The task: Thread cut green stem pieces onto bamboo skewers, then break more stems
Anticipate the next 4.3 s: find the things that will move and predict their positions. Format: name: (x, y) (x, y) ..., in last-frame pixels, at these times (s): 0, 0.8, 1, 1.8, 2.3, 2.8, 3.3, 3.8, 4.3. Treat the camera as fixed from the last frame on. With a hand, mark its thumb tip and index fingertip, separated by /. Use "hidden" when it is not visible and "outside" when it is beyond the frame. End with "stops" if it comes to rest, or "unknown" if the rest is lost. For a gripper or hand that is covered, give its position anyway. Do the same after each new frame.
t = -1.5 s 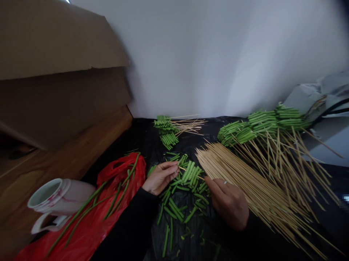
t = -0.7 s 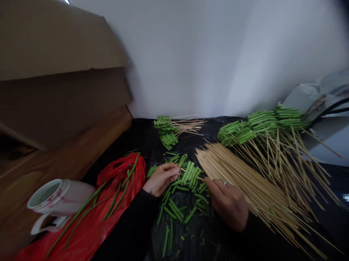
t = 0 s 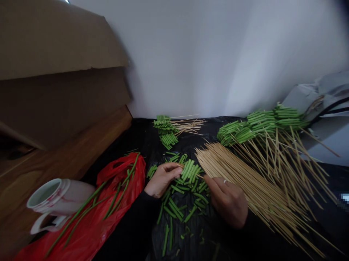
bamboo skewer loaded with green stem pieces: (191, 172) (196, 166) (197, 166) (191, 172) (192, 172) (191, 171) (191, 171) stops
left hand: (183, 169)/(182, 167) (177, 180)/(177, 180) (179, 173)/(178, 174) (176, 165)/(176, 163) (178, 167)/(178, 165) (176, 165)/(176, 164) (176, 166)/(176, 163) (177, 169)/(177, 167) (179, 168)/(178, 168)
right hand: (213, 184)/(204, 177) (218, 180)/(209, 172) (218, 180)/(209, 173) (212, 185)/(204, 178) stops

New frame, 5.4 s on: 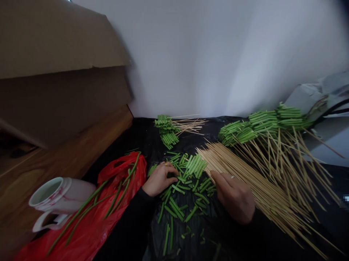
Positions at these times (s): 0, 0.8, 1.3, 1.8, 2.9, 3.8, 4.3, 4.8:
bamboo skewer loaded with green stem pieces: (196, 166) (192, 171) (192, 171) (191, 172) (190, 175) (167, 134) (165, 118) (165, 121)
cut green stem piece: hidden (177, 162) (178, 163) (177, 163) (181, 170) hidden hidden hidden
left hand: (179, 180)/(181, 176) (178, 166)/(178, 162) (179, 166)/(179, 162) (177, 165)/(177, 163) (180, 171)/(180, 168) (156, 138)/(153, 136) (162, 115)/(156, 116) unknown
right hand: (220, 180)/(211, 173) (214, 185)/(206, 178) (214, 184)/(206, 178) (214, 185)/(206, 178) (212, 187)/(204, 179) (214, 186)/(205, 174) (213, 186)/(203, 178) (216, 178)/(209, 174)

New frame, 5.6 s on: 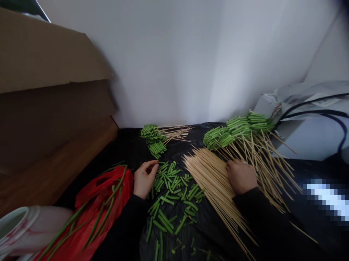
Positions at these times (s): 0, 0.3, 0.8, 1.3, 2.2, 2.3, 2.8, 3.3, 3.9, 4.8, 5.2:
thin bamboo skewer: hidden hidden hidden (198, 175) (216, 170) (217, 170) (218, 188) (192, 180) (191, 182) (189, 177) (181, 176)
left hand: (158, 165)/(158, 162) (158, 165)/(158, 162) (157, 165)/(158, 162) (166, 170)/(168, 165) (167, 171)/(166, 170) (168, 171)/(167, 168) (156, 167)/(157, 167) (161, 186)/(159, 186) (155, 174)/(163, 162) (170, 172)/(171, 168) (168, 171)/(168, 168)
right hand: (228, 166)/(230, 169) (227, 166)/(230, 168) (225, 164)/(227, 167) (207, 181)/(201, 177) (215, 171)/(218, 153) (221, 170)/(218, 157) (211, 195)/(200, 185) (206, 187)/(199, 183) (206, 190)/(197, 186) (203, 186)/(194, 176) (194, 182)/(185, 173)

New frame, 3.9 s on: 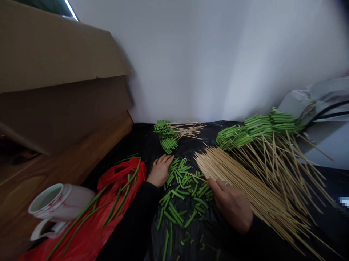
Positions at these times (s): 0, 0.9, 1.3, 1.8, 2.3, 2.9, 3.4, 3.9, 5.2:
thin bamboo skewer: (202, 179) (201, 173) (193, 172) (194, 172) (195, 173) (194, 174) (194, 175) (196, 174) (196, 177)
cut green stem piece: hidden (181, 164) (179, 164) (182, 164) (182, 165) (182, 166) (184, 168) (182, 165) (186, 171)
left hand: (166, 168)/(174, 157) (182, 167)/(183, 163) (180, 166)/(179, 163) (183, 168)/(182, 165) (183, 170)/(182, 166) (184, 171)/(181, 167) (185, 171)/(183, 168) (182, 167)/(181, 166) (186, 172)/(185, 171)
right hand: (217, 189)/(209, 184) (215, 184)/(207, 173) (206, 179)/(198, 170) (207, 181)/(198, 171) (207, 181)/(198, 171) (206, 183)/(198, 173) (207, 184)/(197, 173) (207, 183)/(201, 175) (206, 185)/(200, 178)

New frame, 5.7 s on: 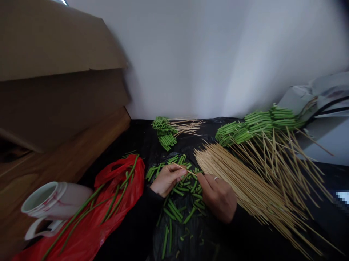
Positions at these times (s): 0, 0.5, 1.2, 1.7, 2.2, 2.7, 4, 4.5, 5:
left hand: (188, 172)/(186, 170) (184, 167)/(185, 166) (179, 167)/(181, 166) (176, 166)/(179, 166) (172, 161)/(176, 157) (175, 162)/(177, 159) (172, 157)/(174, 158) (174, 160)/(176, 156) (176, 162)/(175, 157)
right hand: (203, 181)/(197, 175) (207, 178)/(202, 174) stops

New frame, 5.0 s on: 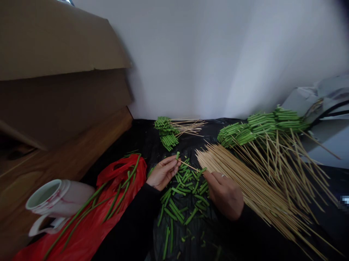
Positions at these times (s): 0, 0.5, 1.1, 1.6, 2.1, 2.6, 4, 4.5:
thin bamboo skewer: (196, 169) (196, 170) (196, 172) (196, 172) (195, 173) (194, 176) (196, 168) (196, 168)
cut green stem piece: (177, 157) (178, 158) (179, 160) (179, 160) (182, 162) (196, 174) (200, 170) (200, 170)
left hand: (178, 162)/(177, 157) (178, 160)/(178, 157) (179, 162)/(178, 159) (179, 163)/(178, 161) (184, 167)/(183, 165) (194, 178)/(192, 176) (168, 166)/(169, 166) (169, 164)/(169, 164)
right hand: (211, 180)/(202, 174) (209, 180)/(203, 174) (208, 181)/(203, 176) (209, 181)/(202, 176) (208, 183)/(201, 177) (206, 186)/(198, 178) (211, 180)/(204, 174) (211, 179)/(203, 174)

